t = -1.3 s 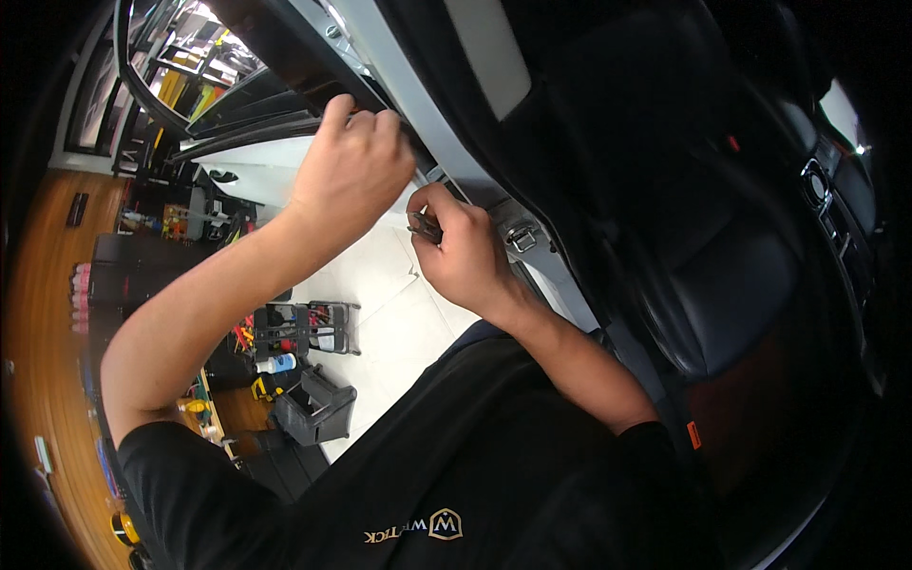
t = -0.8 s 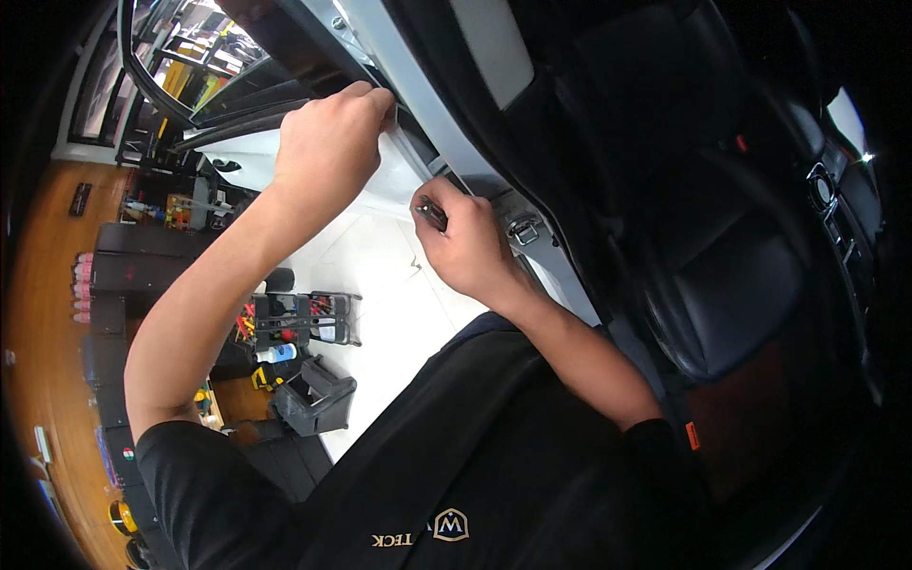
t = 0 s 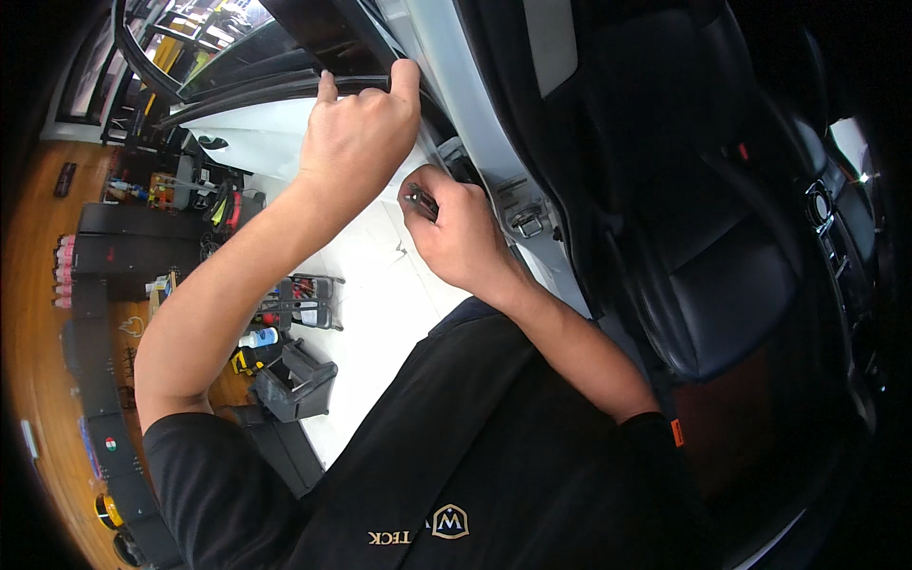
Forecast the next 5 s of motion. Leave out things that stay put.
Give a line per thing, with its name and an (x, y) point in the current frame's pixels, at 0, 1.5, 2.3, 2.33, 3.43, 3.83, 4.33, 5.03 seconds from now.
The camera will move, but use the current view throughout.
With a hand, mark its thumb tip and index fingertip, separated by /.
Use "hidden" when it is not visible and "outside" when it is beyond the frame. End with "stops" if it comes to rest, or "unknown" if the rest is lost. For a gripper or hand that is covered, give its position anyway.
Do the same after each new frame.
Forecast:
metal utility knife: (423, 204) (438, 159) (458, 132) (457, 137) (464, 120) (429, 168) (452, 138) (442, 140)
left hand: (382, 104)/(390, 85) (411, 220)/(410, 216) (422, 244)/(437, 233) (421, 245)/(435, 233) (415, 246)/(432, 234) (407, 242)/(424, 227) stops
right hand: (411, 205)/(413, 195) (426, 138)/(423, 86) (448, 123)/(444, 108) (447, 127)/(443, 111) (448, 121)/(448, 99) (441, 136)/(436, 98) (442, 124)/(443, 94) (445, 141)/(444, 106)

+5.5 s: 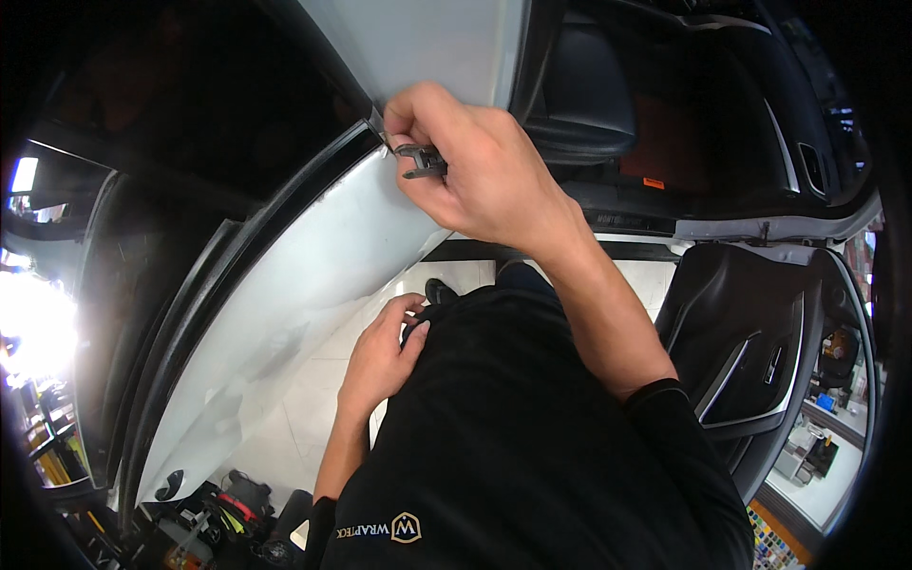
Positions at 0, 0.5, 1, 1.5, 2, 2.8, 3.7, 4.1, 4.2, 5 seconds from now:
metal utility knife: (426, 161) (441, 161) (404, 184) (465, 202) (421, 229) (415, 256) (419, 200) (430, 179) (434, 179) (407, 151)
left hand: (425, 326)/(419, 301) (376, 308)/(392, 277) (334, 167)/(336, 151) (335, 181)/(335, 157) (337, 166)/(333, 144) (338, 167)/(337, 139) (345, 169)/(347, 134) (342, 171)/(342, 142) (337, 169)/(339, 142) (342, 310)/(317, 269)
right hand: (411, 159)/(401, 131) (409, 156)/(409, 126) (366, 162)/(375, 137) (420, 177)/(431, 158) (392, 237)/(402, 206) (393, 261)/(398, 245) (393, 196)/(390, 148) (394, 178)/(380, 149) (395, 174)/(381, 148) (396, 162)/(378, 132)

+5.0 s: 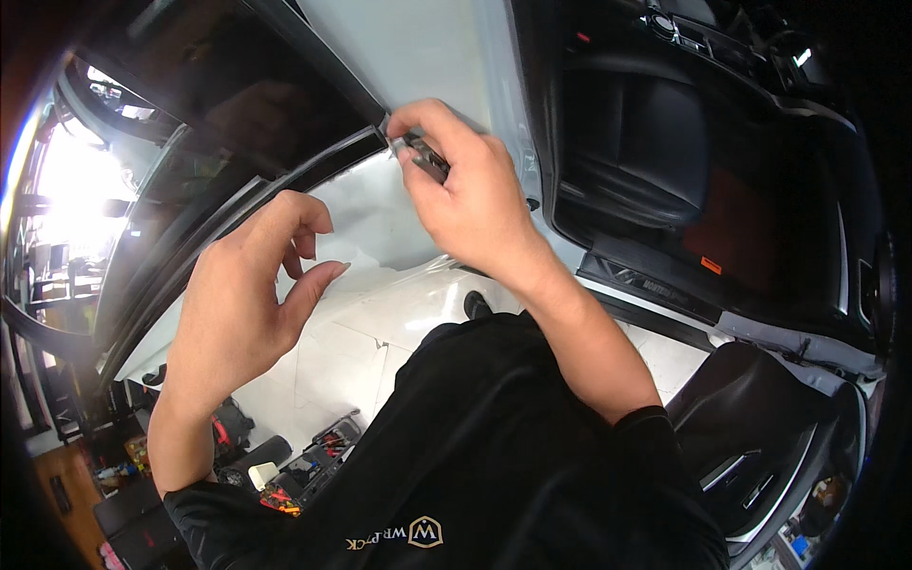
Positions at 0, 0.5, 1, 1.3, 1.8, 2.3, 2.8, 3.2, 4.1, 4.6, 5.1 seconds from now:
metal utility knife: (426, 157) (405, 150) (422, 163) (403, 185) (472, 212) (462, 221) (451, 212) (476, 191) (470, 227) (473, 215) (470, 226)
left hand: (328, 270)/(315, 230) (348, 290)/(385, 242) (362, 157)/(381, 121) (367, 159)/(375, 140) (363, 138)/(363, 136) (355, 162)/(382, 145) (355, 228)/(356, 223) (401, 332)/(392, 321) (361, 356)/(359, 355) (346, 344)/(352, 344) (345, 343)/(353, 342)
right hand: (414, 164)/(404, 135) (420, 157)/(407, 127) (420, 162)/(417, 131) (403, 166)/(404, 143) (447, 179)/(456, 164) (436, 192)/(444, 176) (418, 191)/(420, 176) (418, 176)/(414, 173) (433, 175)/(429, 162) (442, 157)/(451, 164) (451, 167)/(446, 171)

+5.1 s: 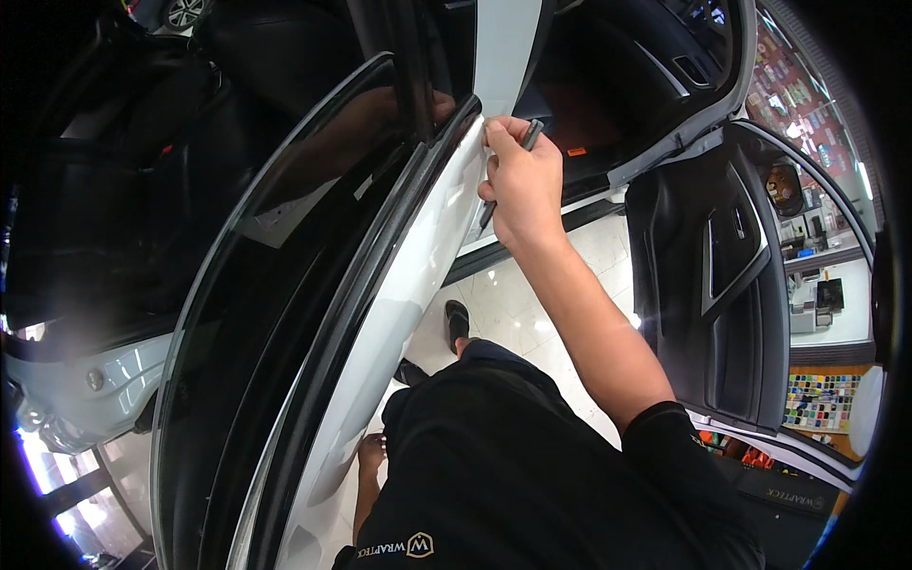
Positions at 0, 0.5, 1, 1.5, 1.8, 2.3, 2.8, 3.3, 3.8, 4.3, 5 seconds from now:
metal utility knife: (522, 150) (517, 143) (504, 133) (515, 141) (496, 125) (512, 112) (493, 106) (494, 95) (511, 108) (485, 97) (510, 136)
left hand: (382, 437)/(385, 431) (383, 433)/(385, 431) (391, 434)/(389, 427) (388, 433)/(387, 422) (386, 433)/(389, 425) (421, 460)/(413, 447) (262, 486)/(205, 468) (179, 492)/(135, 457) (175, 478)/(133, 444) (223, 468)/(187, 438) (239, 461)/(197, 428)
right hand: (485, 122)/(475, 131) (473, 111)/(468, 125) (474, 108)/(463, 123) (489, 115)/(481, 128) (473, 112)/(467, 124) (476, 103)/(467, 118) (457, 100)/(448, 118) (461, 91)/(448, 106) (475, 99)/(466, 105) (462, 102)/(471, 101) (479, 92)/(472, 100)

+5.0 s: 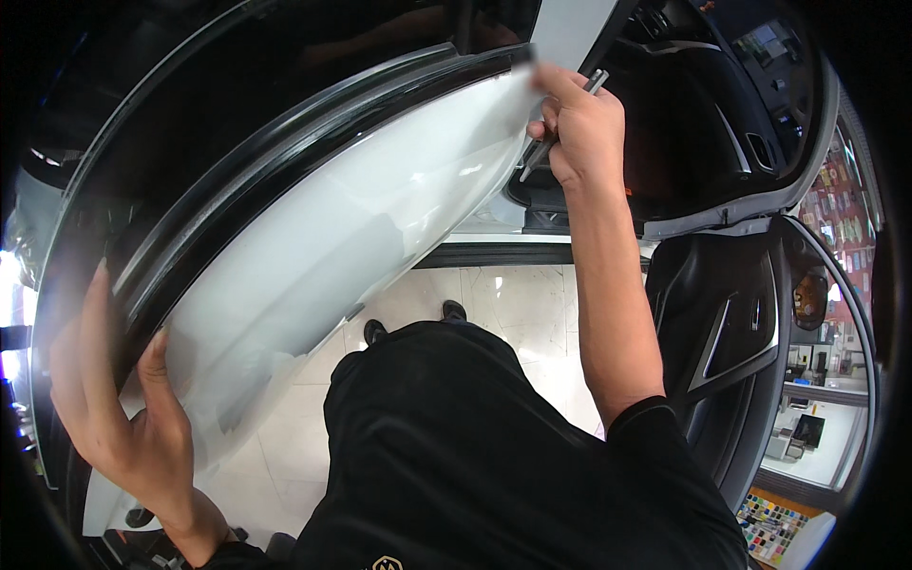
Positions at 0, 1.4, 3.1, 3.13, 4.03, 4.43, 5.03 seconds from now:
metal utility knife: (561, 125) (570, 81) (540, 97) (541, 96) (564, 102) (534, 91) (533, 87)
right hand: (545, 69)/(535, 75) (531, 62)/(522, 72) (521, 75)/(526, 82) (521, 74)/(525, 82) (540, 75)/(542, 93) (517, 72)/(530, 83) (509, 72)/(520, 80)

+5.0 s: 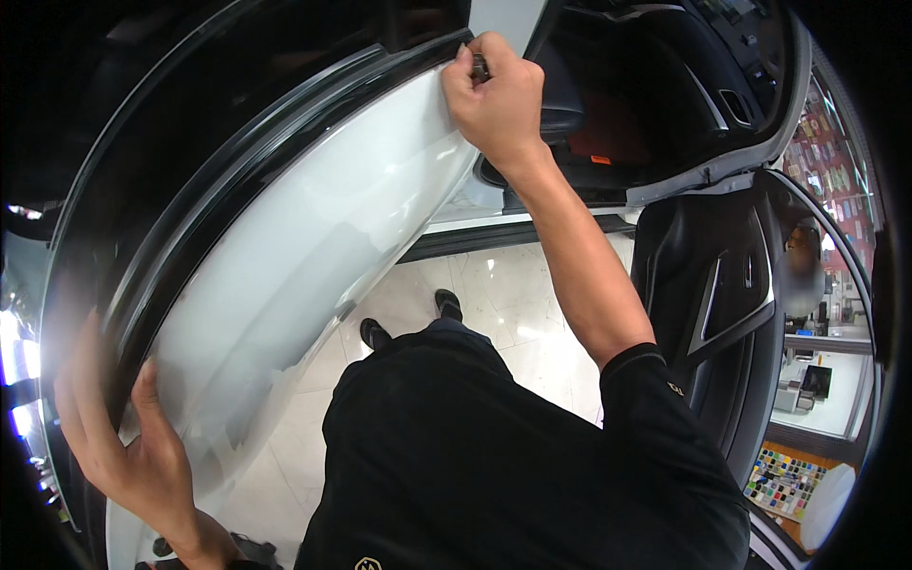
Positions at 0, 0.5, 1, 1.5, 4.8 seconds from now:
metal utility knife: (479, 70) (501, 158) (582, 212) (539, 61) (510, 46)
left hand: (125, 363)/(94, 317) (118, 364)/(84, 317) (94, 401)/(60, 366) (79, 441)/(45, 415) unknown
right hand: (452, 59)/(465, 65) (476, 152)/(477, 154) (599, 223)/(558, 200) (567, 64)/(556, 37) (553, 47)/(509, 28)

